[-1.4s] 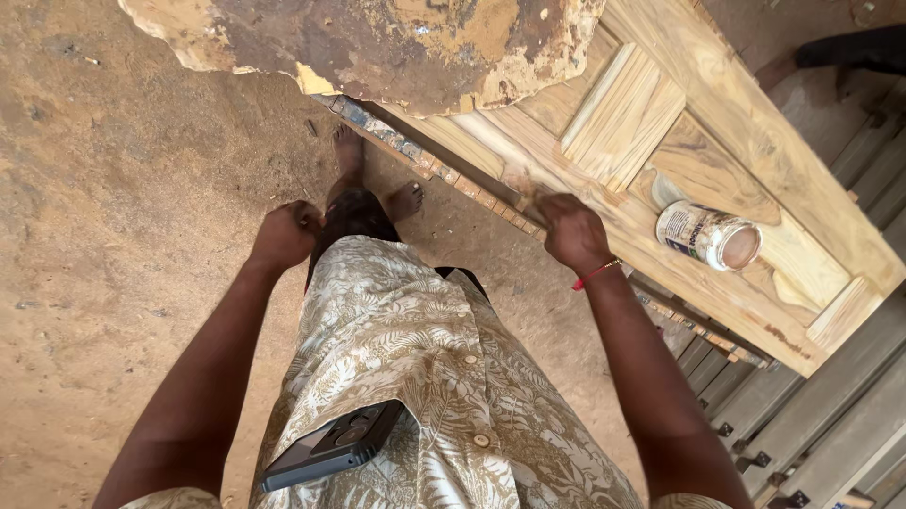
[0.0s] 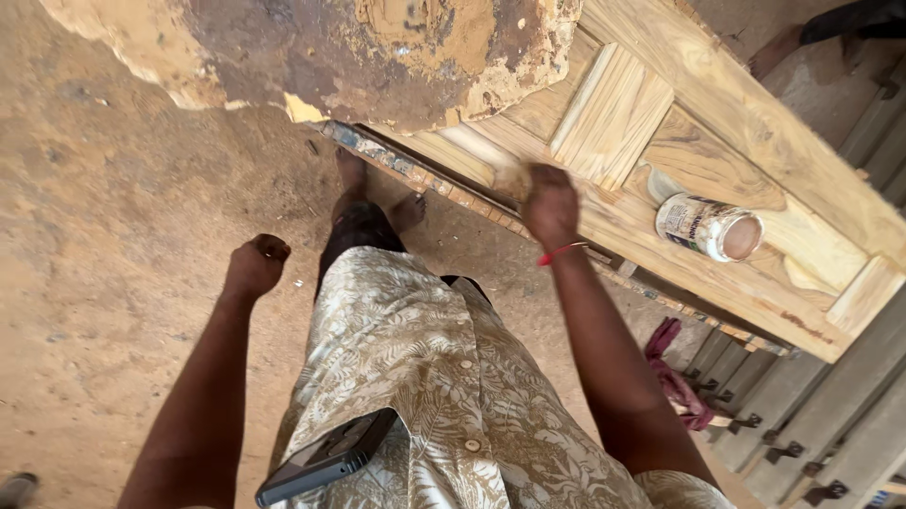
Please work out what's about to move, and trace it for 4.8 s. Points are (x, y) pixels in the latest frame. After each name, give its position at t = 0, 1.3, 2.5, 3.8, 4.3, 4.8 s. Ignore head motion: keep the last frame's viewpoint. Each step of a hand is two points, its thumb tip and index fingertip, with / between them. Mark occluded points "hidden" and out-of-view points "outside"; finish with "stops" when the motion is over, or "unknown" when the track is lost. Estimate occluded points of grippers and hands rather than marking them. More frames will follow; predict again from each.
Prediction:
small metal putty scraper: (525, 175) (599, 208) (629, 192) (616, 153) (632, 85) (663, 78)
left hand: (286, 250)/(281, 248) (405, 210)/(396, 206) (487, 194)/(486, 189) (521, 181)/(532, 171) (531, 180)/(542, 169) (527, 180)/(533, 170)
right hand: (534, 189)/(523, 171) (604, 219)/(598, 198) (630, 213)/(628, 193) (618, 169)/(615, 144) (639, 99)/(626, 77) (668, 90)/(665, 71)

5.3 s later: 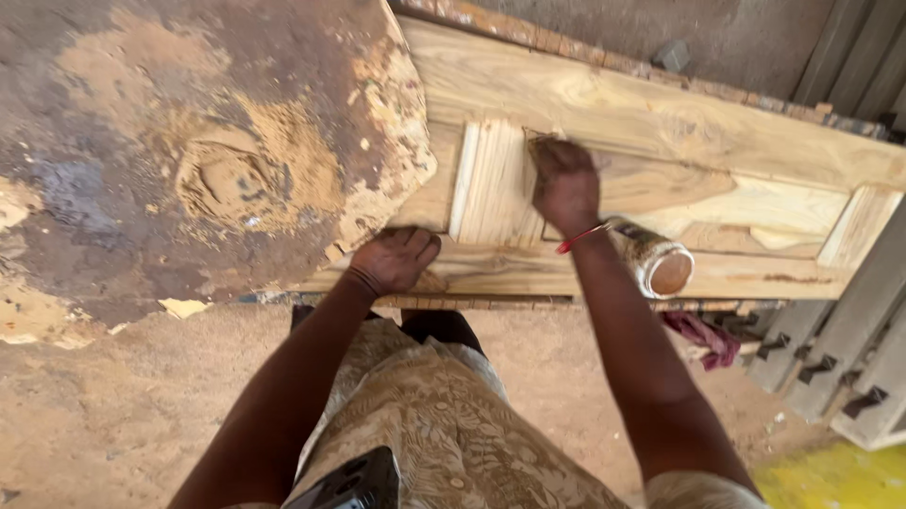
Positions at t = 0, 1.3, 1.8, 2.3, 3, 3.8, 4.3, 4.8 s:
small metal putty scraper: (535, 144) (463, 121) (469, 121) (510, 105) (527, 121) (524, 115) (701, 119) (698, 128)
left hand: (422, 259)/(430, 240) (416, 253)/(424, 234) (417, 258)/(425, 236) (417, 256)/(425, 236) (407, 255)/(417, 238) (408, 248)/(418, 232) (418, 240)/(426, 224) (513, 176)/(506, 161)
right hand: (546, 170)/(534, 146) (486, 137)/(460, 112) (492, 141)/(466, 115) (525, 125)/(499, 101) (542, 137)/(527, 109) (524, 135)/(515, 113) (711, 129)/(705, 101) (694, 143)/(692, 121)

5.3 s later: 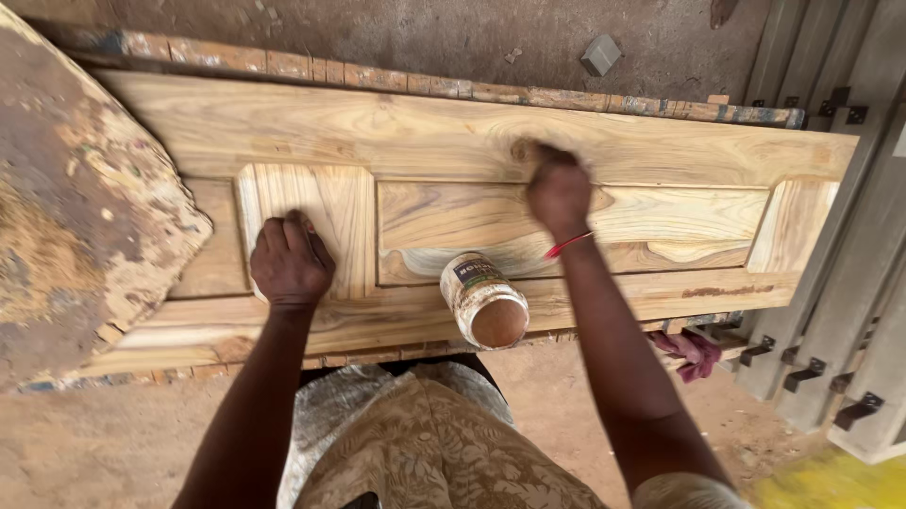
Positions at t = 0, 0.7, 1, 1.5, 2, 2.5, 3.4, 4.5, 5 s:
small metal putty scraper: (535, 151) (576, 173) (577, 170) (579, 143) (604, 155) (539, 158) (581, 150) (566, 181) (608, 170)
right hand: (546, 167)/(533, 142) (581, 184)/(570, 161) (578, 171)/(586, 158) (588, 158)/(589, 148) (610, 160)/(613, 150) (550, 173)/(534, 152) (591, 165)/(580, 141) (582, 199)/(560, 175) (610, 184)/(597, 162)

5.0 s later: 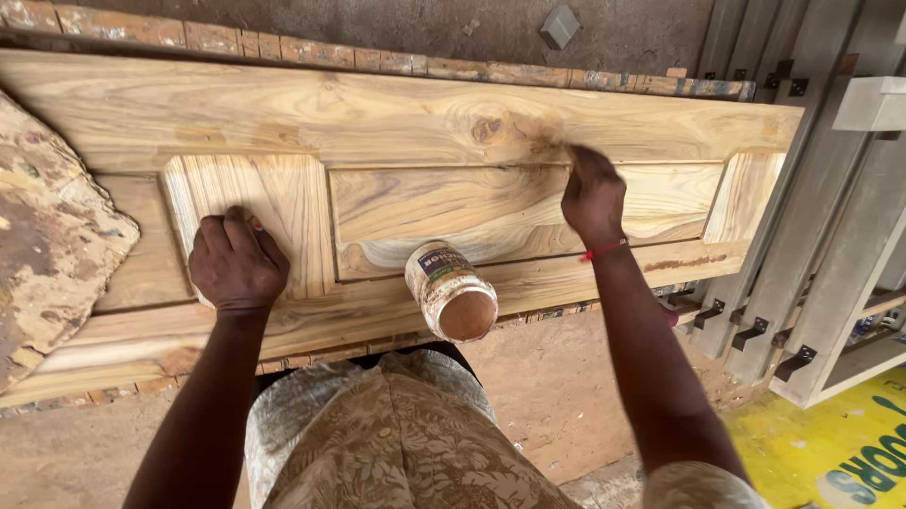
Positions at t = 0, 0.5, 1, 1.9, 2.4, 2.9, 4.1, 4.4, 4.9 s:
small metal putty scraper: (572, 154) (510, 163) (504, 170) (521, 173) (504, 177) (512, 180) (509, 178) (498, 179) (520, 180)
left hand: (248, 223)/(236, 209) (243, 227)/(229, 215) (246, 227)/(231, 217) (251, 233)/(238, 218) (255, 233)/(241, 218) (254, 234)/(240, 219) (260, 239)/(245, 221) stops
right hand: (574, 168)/(561, 147) (526, 179)/(508, 150) (525, 188)/(504, 168) (543, 180)/(517, 170) (524, 190)/(499, 178) (531, 187)/(510, 176) (522, 190)/(505, 175) (519, 181)/(492, 175) (538, 190)/(518, 178)

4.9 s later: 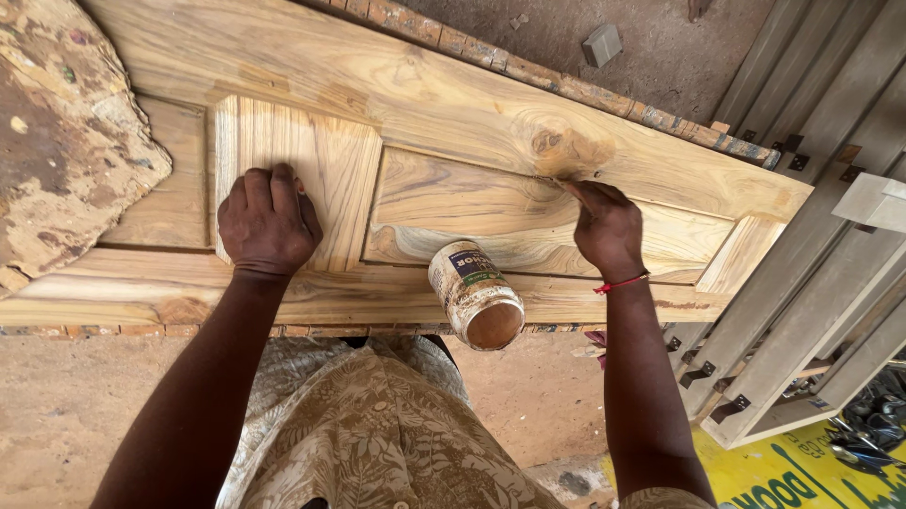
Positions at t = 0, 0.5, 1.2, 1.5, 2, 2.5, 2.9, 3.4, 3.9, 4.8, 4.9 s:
small metal putty scraper: (569, 185) (566, 184) (578, 190) (560, 183) (551, 183) (568, 187) (582, 193) (573, 185) (569, 188) (565, 191) (597, 194)
right hand: (584, 199)/(568, 183) (584, 196)/(566, 181) (590, 200)/(575, 186) (579, 196)/(561, 178) (565, 193)/(547, 181) (584, 199)/(567, 182) (597, 206)/(579, 190) (587, 194)/(572, 178) (586, 199)/(569, 184) (585, 205)/(566, 191) (609, 207)/(591, 190)

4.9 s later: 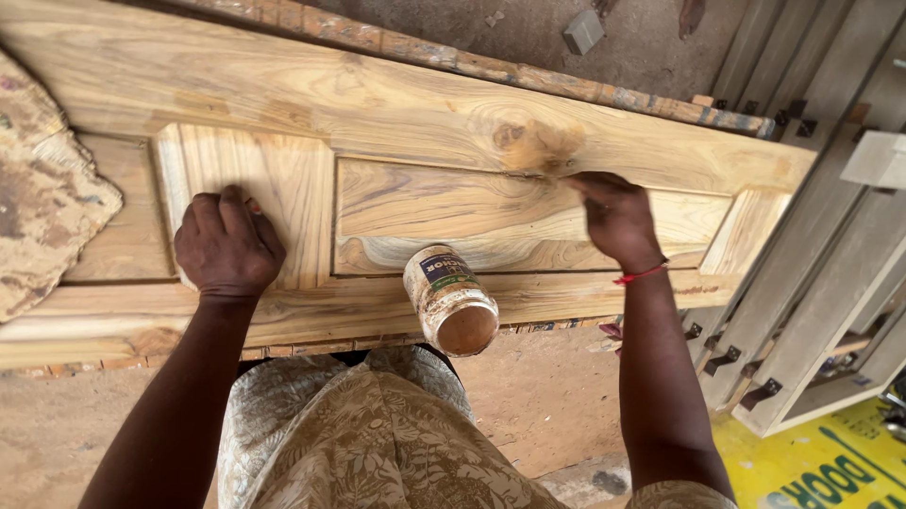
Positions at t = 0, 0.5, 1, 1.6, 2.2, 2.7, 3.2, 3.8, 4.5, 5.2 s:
small metal putty scraper: (572, 182) (571, 152) (569, 156) (585, 150) (596, 216) (535, 232) outside outside outside outside
left hand: (248, 204)/(234, 188) (238, 196)/(228, 186) (237, 198)/(222, 189) (232, 197)/(222, 189) (234, 187)/(201, 157) (205, 217)/(196, 193) outside outside outside outside
right hand: (587, 194)/(565, 179) (587, 169)/(569, 151) (582, 180)/(567, 158) (590, 159)/(573, 133) (602, 226)/(597, 213) (517, 237)/(528, 218) outside outside outside outside

